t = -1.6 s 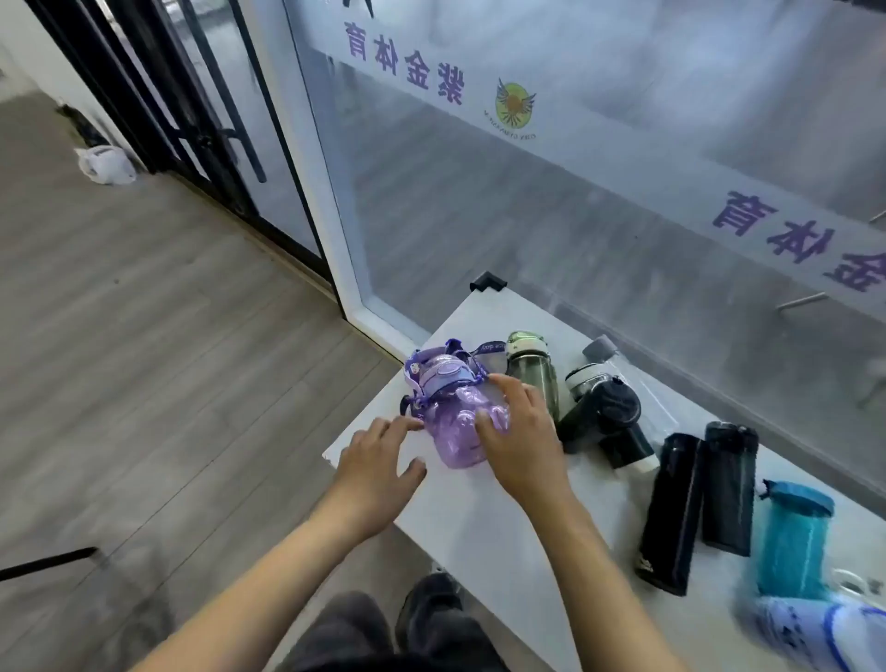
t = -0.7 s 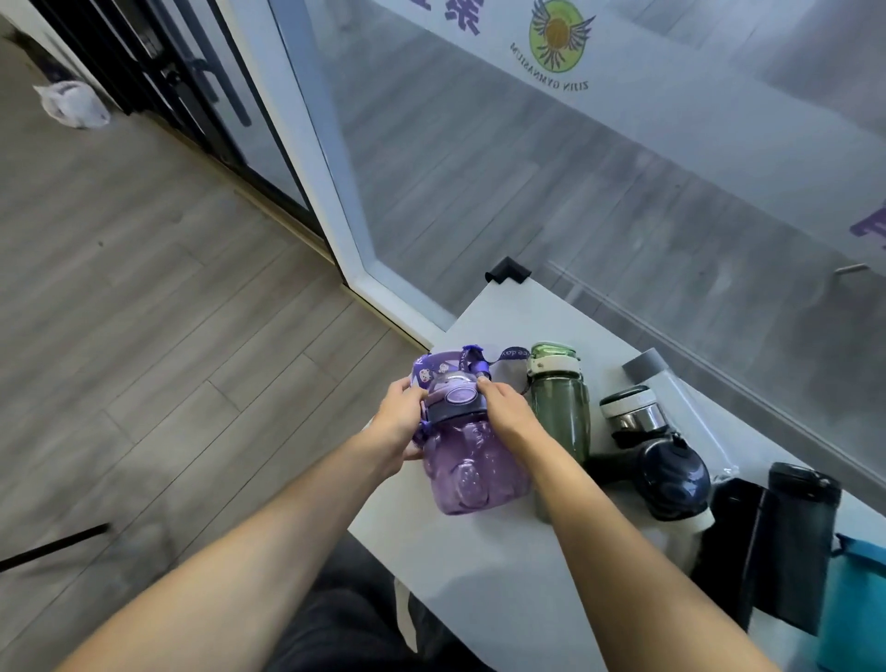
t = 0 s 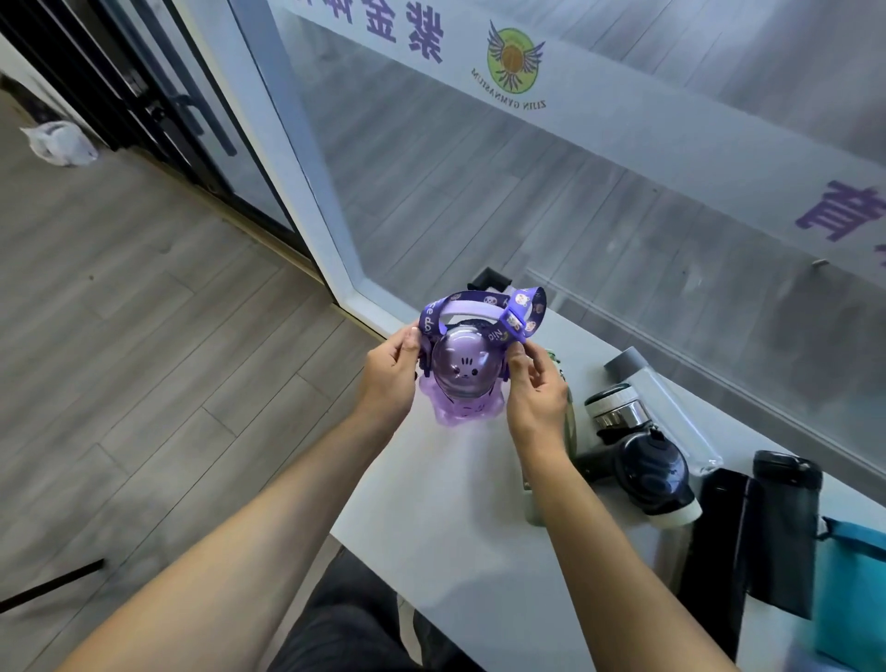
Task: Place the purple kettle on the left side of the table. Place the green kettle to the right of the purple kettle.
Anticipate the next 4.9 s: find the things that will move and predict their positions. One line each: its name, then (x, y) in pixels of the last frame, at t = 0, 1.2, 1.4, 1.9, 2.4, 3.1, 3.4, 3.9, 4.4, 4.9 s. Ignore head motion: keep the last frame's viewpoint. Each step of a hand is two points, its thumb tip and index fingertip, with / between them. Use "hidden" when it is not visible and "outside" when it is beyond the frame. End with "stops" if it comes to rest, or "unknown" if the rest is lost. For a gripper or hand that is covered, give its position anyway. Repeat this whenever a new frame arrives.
purple bottle with strap: (464, 367) (463, 362) (470, 341) (499, 297) (514, 289) stops
green translucent bottle: (561, 416) (561, 416) (561, 416) (561, 416) (561, 416) (541, 434) (548, 434) (588, 359) (601, 350) (616, 354)
left hand: (416, 330)/(436, 333) (456, 391)/(435, 335) (461, 371)/(447, 317) (486, 322)/(478, 276) (500, 312)/(492, 266) (486, 340)/(514, 285) (484, 342)/(518, 283) (489, 342)/(513, 285) (572, 345)/(612, 297) (609, 376)/(635, 321)
right hand: (518, 347)/(507, 344) (472, 387)/(516, 348) (473, 368)/(522, 333) (497, 317)/(551, 296) (516, 311)/(566, 290) (523, 363)/(557, 351) (524, 361)/(575, 348) (579, 329)/(641, 293) (572, 350)/(645, 294) (707, 460)/(718, 437)

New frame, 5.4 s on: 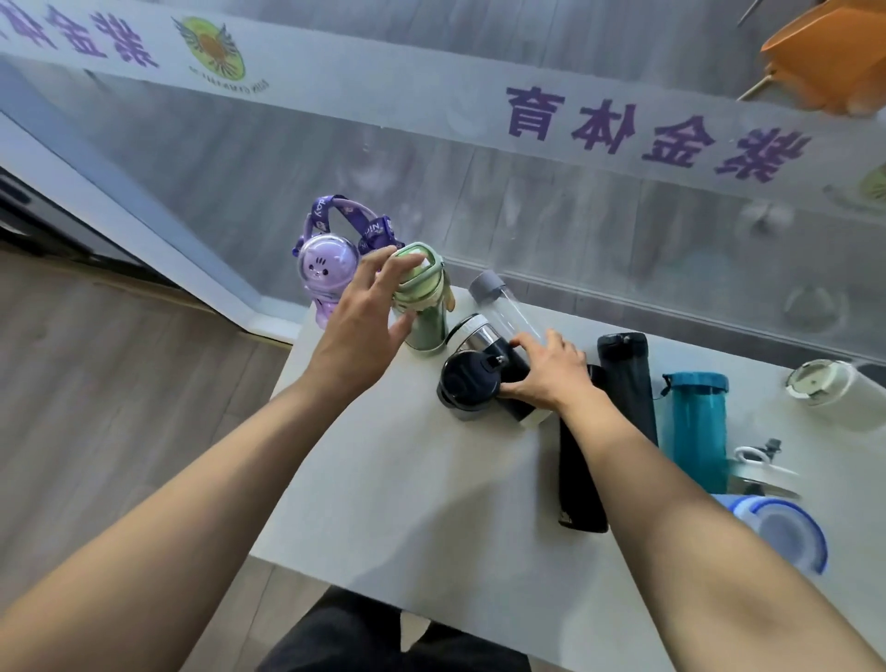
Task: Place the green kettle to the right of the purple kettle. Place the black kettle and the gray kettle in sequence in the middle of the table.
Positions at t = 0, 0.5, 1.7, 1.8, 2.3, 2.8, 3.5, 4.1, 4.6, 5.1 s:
green translucent bottle: (424, 299) (424, 299) (424, 299) (434, 297) (440, 291) (437, 281) stops
clear bottle with gray cap: (508, 314) (525, 345) (542, 424) (546, 424) (554, 420) (550, 364) (516, 314) (519, 313) stops
left hand: (409, 313)/(417, 261) (421, 303)/(423, 255) (441, 283)/(454, 225) (440, 302)/(464, 243) (441, 288)/(464, 232) (432, 296)/(444, 225) (408, 293)/(441, 228) (410, 294)/(442, 231) (426, 344)/(442, 292) (537, 406)/(554, 358)
right hand: (490, 391)/(514, 347) (471, 409)/(516, 390) (525, 382)/(551, 358) (531, 375)/(555, 349) (541, 370)/(570, 349) (528, 326)/(559, 298) (501, 317)/(537, 279) (503, 315)/(539, 279) (526, 318)/(562, 271) (648, 390)/(686, 348)

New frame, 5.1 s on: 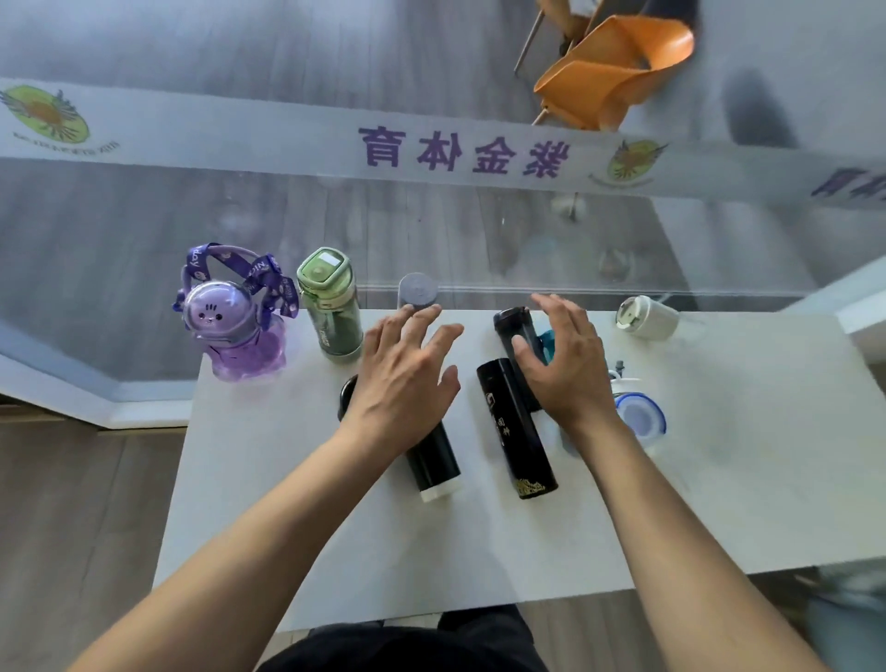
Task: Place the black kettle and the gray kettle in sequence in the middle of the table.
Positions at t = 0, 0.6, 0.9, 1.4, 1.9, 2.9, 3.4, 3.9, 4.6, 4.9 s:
smoky gray bottle with black lid: (518, 349) (518, 349) (518, 349) (522, 356) (497, 301) (492, 309) stops
teal bottle with strap: (547, 346) (547, 346) (547, 346) (547, 346) (547, 346) (547, 346) (547, 346) (570, 316) (558, 311) (556, 313)
tall black thermos with gold pattern: (516, 428) (516, 428) (522, 429) (506, 475) (507, 481) (508, 480) (510, 473) (511, 471) (511, 471) (517, 468)
left hand: (450, 370)/(452, 330) (530, 392)/(519, 353) (532, 405)/(509, 352) (518, 451)/(497, 393) (519, 455)/(500, 397) (521, 456)/(503, 397) (524, 450)/(509, 392) (525, 450)/(511, 391) (524, 450)/(512, 392) (530, 434)/(511, 391)
right hand: (524, 336)/(540, 299) (559, 324)/(556, 296) (521, 321)/(528, 298) (495, 326)/(502, 301) (497, 313)/(502, 269) (493, 324)/(501, 279) (553, 333)/(576, 301) (556, 308)/(576, 281) (553, 328)/(572, 292) (574, 333)/(595, 289)

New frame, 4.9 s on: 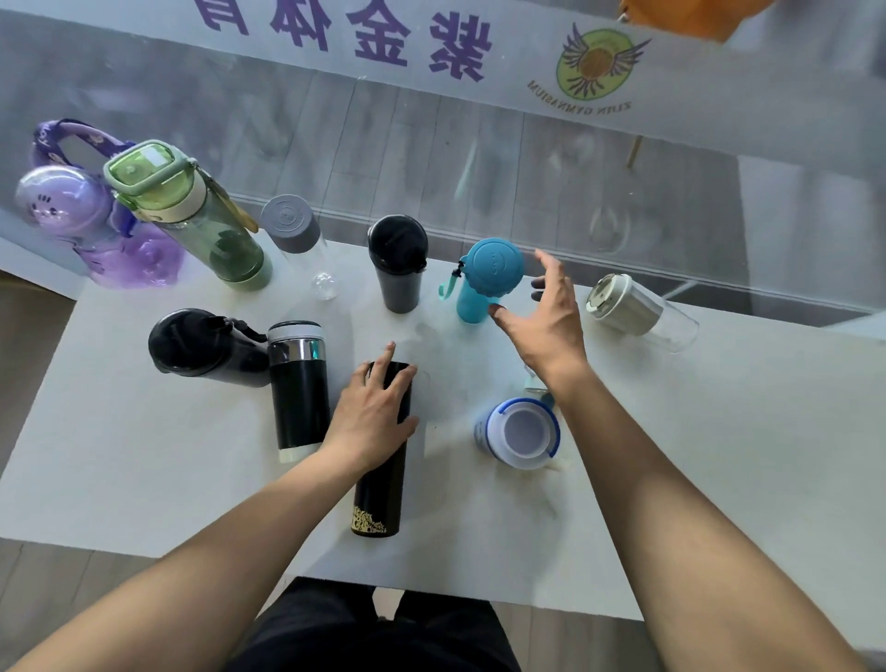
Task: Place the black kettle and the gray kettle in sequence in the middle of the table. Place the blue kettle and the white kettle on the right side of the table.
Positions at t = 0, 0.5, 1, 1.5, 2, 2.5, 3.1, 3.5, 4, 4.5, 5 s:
glass tumbler with beige lid and sleeve: (634, 309) (634, 309) (634, 309) (630, 302) (594, 296) (579, 287) stops
white-lidded bottle with blue straw: (537, 388) (537, 388) (537, 388) (537, 388) (537, 388) (537, 388) (537, 388) (545, 425) (598, 375) (633, 322) (643, 314)
left hand: (415, 415)/(410, 361) (520, 413)/(520, 365) (537, 424)/(530, 384) (614, 408)/(617, 367) (567, 428)/(570, 389) (577, 438)/(573, 391) (583, 437)/(591, 395) (566, 439)/(557, 398) (532, 446)/(538, 412) stops
right hand: (492, 307)/(538, 256) (603, 404)/(626, 376) (638, 352)/(647, 327) (615, 330)/(639, 278) (582, 317)/(601, 274) (565, 312)/(592, 269) (593, 352)/(613, 320) (553, 400)/(585, 377) (602, 372)/(634, 338) (632, 341)/(670, 297) (639, 332)/(679, 294)

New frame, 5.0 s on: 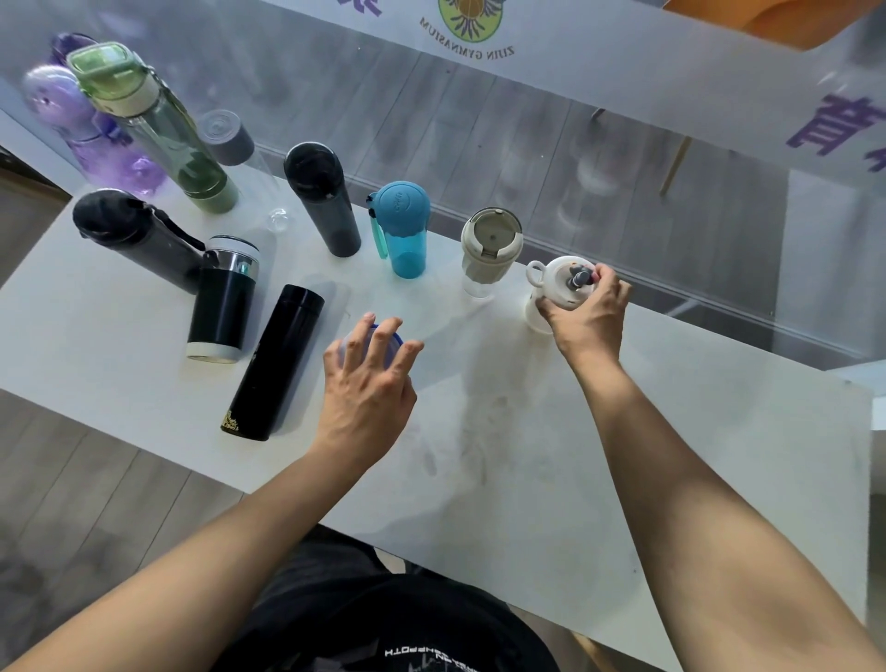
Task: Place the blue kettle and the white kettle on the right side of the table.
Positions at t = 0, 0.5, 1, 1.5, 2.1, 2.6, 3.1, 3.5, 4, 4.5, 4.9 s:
periwinkle bottle with blue-rimmed lid: (378, 346) (378, 346) (366, 360) (385, 370) (538, 389) (642, 345) (633, 308) (623, 320) stops
tall black thermos with gold pattern: (273, 362) (273, 362) (271, 350) (286, 361) (393, 350) (514, 370) (532, 396) (548, 394) (689, 405) (741, 360) (745, 342)
left hand: (389, 377)/(406, 346) (353, 347)/(349, 313) (270, 379)/(280, 331) (300, 367)/(272, 327) (406, 388)/(388, 326) (538, 412)/(514, 355) (558, 433)/(534, 387) (569, 434)/(555, 381) (675, 445)/(686, 381) (634, 372)/(671, 315) (637, 378)/(680, 315)
right hand: (539, 299)/(590, 271) (498, 360)/(543, 325) (332, 383)/(390, 320) (347, 394)/(401, 345) (507, 404)/(574, 368) (635, 367)/(689, 316) (640, 336)/(687, 281) (669, 334)/(723, 288) (684, 436)/(723, 396) (740, 371)/(787, 339) (750, 349)/(797, 324)

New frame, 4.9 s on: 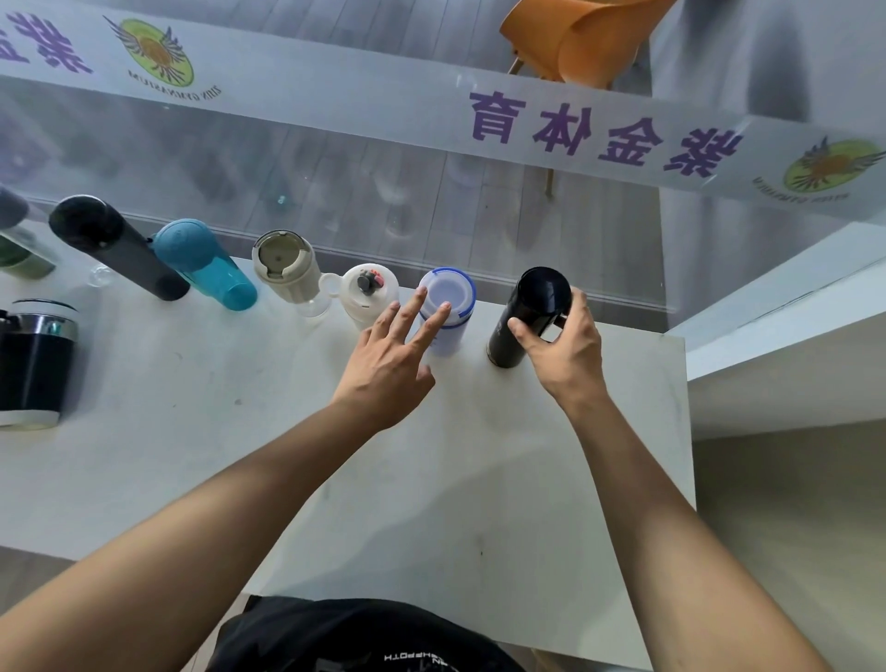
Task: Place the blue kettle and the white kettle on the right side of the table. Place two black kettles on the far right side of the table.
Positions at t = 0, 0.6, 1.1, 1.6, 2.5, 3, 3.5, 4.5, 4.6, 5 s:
black thermos with steel band and white ends: (33, 363) (33, 363) (33, 363) (33, 363) (33, 363) (31, 368) (46, 376) (58, 411) (51, 413) (29, 433)
dark bottle with black lid and loop strap: outside outside outside outside outside outside (56, 299) (11, 382) (1, 384) outside
left hand: (421, 367)/(442, 302) (424, 363)/(440, 302) (298, 423)/(298, 366) outside outside outside outside outside outside outside
right hand: (512, 321)/(553, 292) (512, 325)/(564, 288) (405, 412)/(431, 369) (59, 524)/(75, 462) outside outside/(31, 307) outside/(59, 315) outside/(63, 371) outside/(57, 368) outside/(18, 413)

